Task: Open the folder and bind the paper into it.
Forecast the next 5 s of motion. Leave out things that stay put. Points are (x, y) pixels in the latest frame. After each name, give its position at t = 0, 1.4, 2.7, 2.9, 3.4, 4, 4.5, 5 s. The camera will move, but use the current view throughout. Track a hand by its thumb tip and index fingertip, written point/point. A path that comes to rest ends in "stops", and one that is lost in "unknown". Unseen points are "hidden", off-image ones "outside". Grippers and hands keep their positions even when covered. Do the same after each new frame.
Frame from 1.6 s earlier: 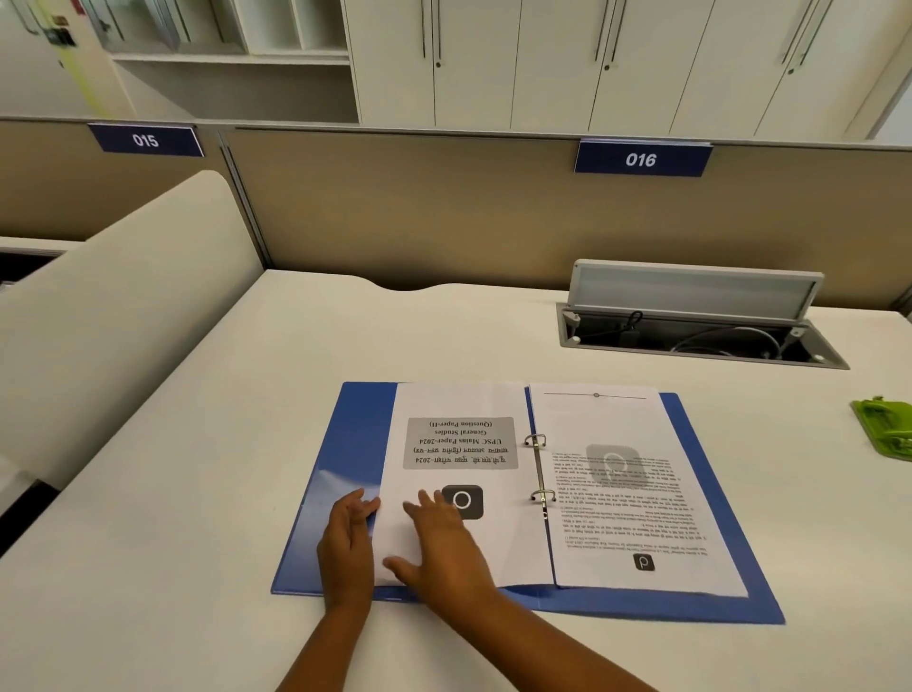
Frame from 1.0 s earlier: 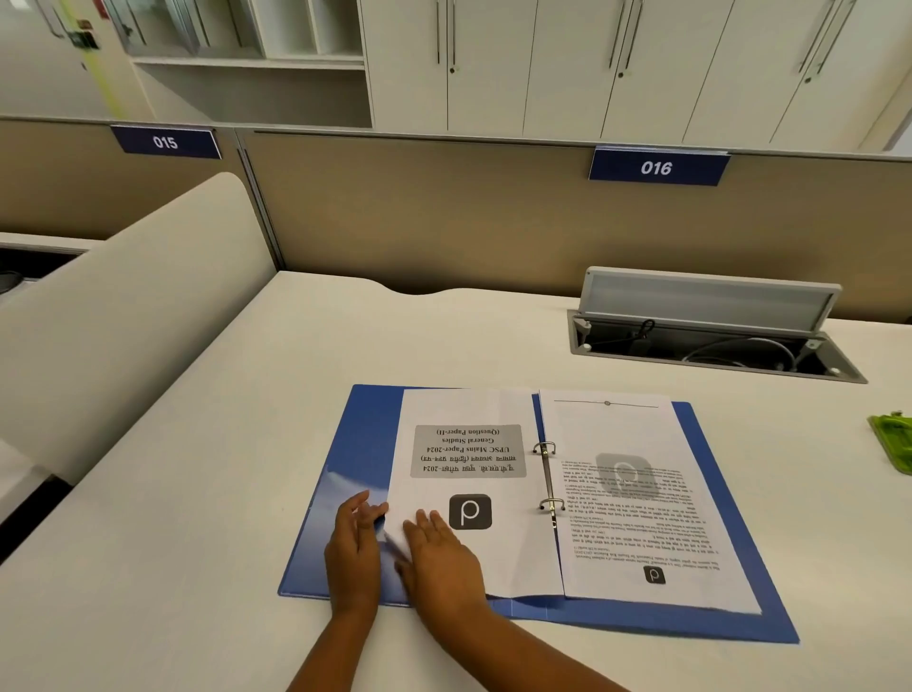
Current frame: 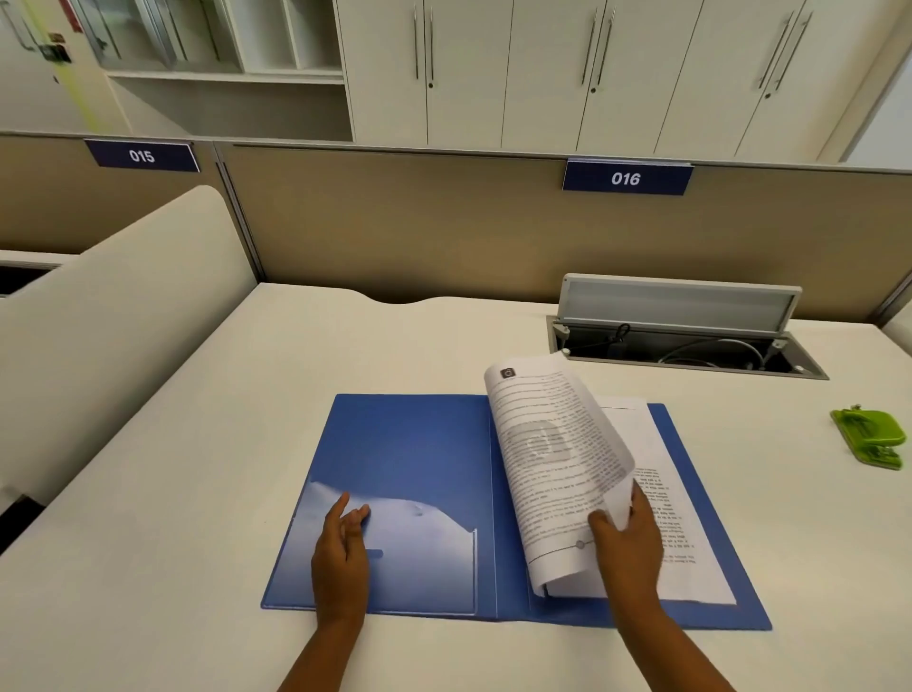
printed paper sheets: (553, 464) (615, 490) stops
black paper clamp bar: hidden (526, 482) (522, 480) (522, 479) (531, 469) (537, 470) (542, 473) (541, 485)
left hand: (349, 519)/(346, 499) (358, 518)/(354, 506) (403, 514)/(401, 505) (473, 505)/(475, 487) (531, 499)/(530, 486) (542, 508)/(537, 485) (542, 510)/(536, 484) (539, 517)/(535, 483)
right hand: (591, 503)/(623, 475) (591, 493)/(594, 479) (516, 479)/(528, 481) (517, 476)/(530, 485) (529, 475)/(544, 496) (542, 474)/(547, 498) (546, 478)/(557, 496) (545, 489)/(547, 478)

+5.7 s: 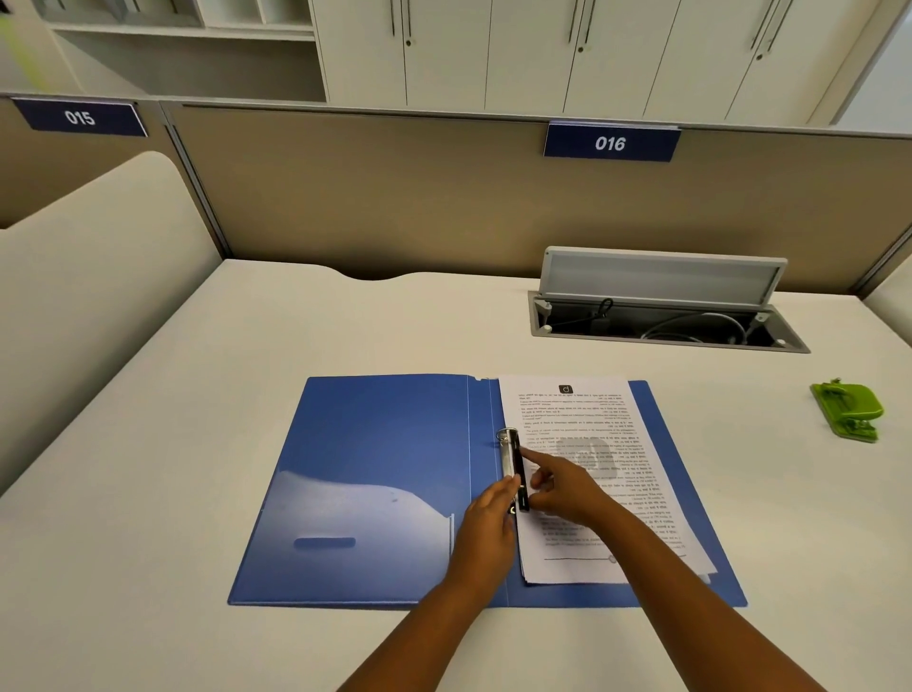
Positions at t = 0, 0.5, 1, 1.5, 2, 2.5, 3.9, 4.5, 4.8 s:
blue ring binder: (486, 482) (486, 482) (486, 482) (486, 482) (486, 484) (487, 484) (593, 470) (615, 474) (602, 480)
printed paper sheets: (593, 472) (593, 472) (593, 472) (593, 472) (593, 472) (593, 472) (640, 549) hidden hidden
left hand: (517, 509)/(513, 466) (523, 523)/(514, 469) (508, 507)/(510, 472) (402, 479)/(403, 449) (303, 482)/(264, 480) (288, 446)/(265, 470) (522, 479)/(487, 456) (525, 515)/(485, 493) (538, 520)/(504, 507)
right hand: (525, 500)/(515, 446) (519, 499)/(533, 442) (515, 538)/(546, 465) (549, 522)/(553, 499) (551, 530)/(554, 499) (546, 542)/(550, 503) (705, 520)/(707, 525) (777, 517)/(738, 531) (696, 538)/(716, 557)

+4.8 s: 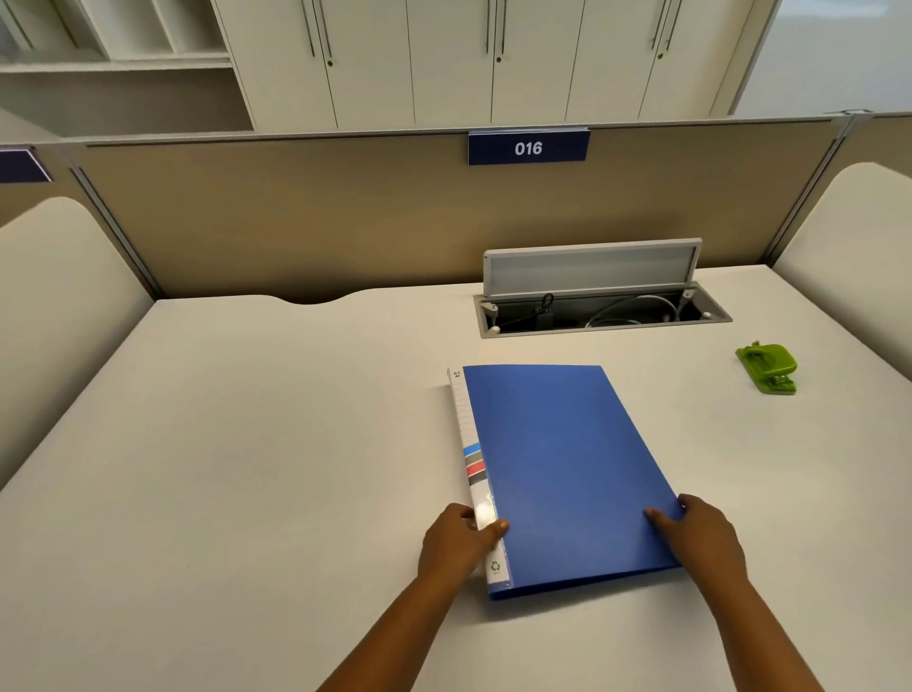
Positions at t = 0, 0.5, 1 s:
blue ring binder: (561, 468) (566, 469) (502, 463)
left hand: (502, 517)/(471, 510) (508, 517)/(478, 513) (426, 501)/(406, 499)
right hand: (650, 508)/(670, 522) (657, 504)/(694, 507) (599, 505)/(600, 518)

